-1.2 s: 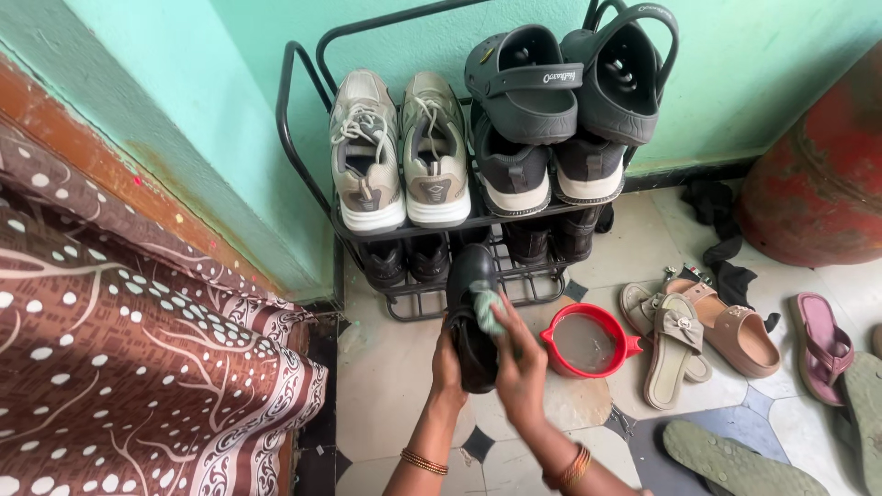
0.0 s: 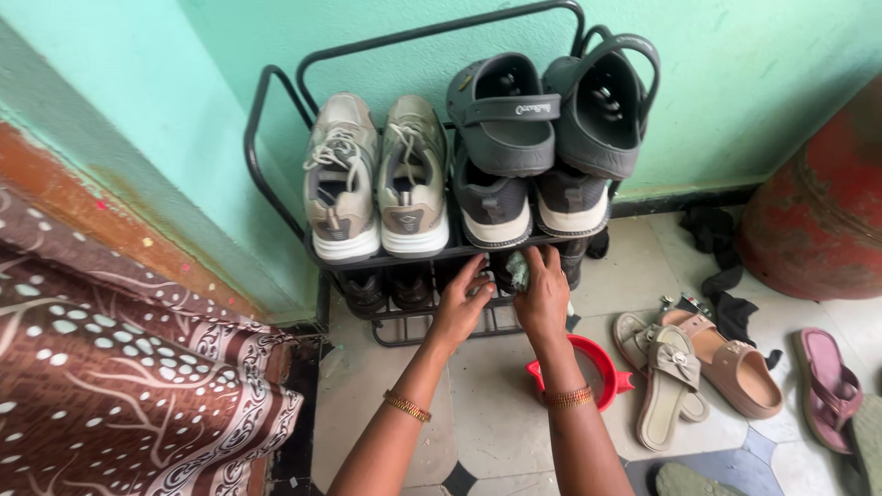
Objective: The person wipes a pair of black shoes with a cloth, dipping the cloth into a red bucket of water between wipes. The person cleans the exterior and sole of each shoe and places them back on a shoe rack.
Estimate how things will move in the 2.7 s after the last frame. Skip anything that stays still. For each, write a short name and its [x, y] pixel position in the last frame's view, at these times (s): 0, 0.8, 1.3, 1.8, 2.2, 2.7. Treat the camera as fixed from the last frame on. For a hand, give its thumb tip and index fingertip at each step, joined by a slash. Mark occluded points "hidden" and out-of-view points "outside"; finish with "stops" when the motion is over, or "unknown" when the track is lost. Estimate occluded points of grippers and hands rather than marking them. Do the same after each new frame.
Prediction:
black shoe with strap: hidden hidden [598, 281] [512, 349] [451, 343] [462, 351]
green cloth: [518, 270] [592, 246] [617, 238] [547, 359] [470, 443] [470, 443]
left hand: [492, 288]/[484, 254] [523, 308]/[509, 279] [509, 318]/[502, 294] [526, 370]/[501, 309] [412, 329]/[446, 331] [424, 335]/[453, 335]
right hand: [525, 288]/[523, 248] [582, 258]/[583, 250] [605, 245]/[616, 254] [540, 312]/[527, 314] [542, 366]/[558, 340] [547, 378]/[555, 378]

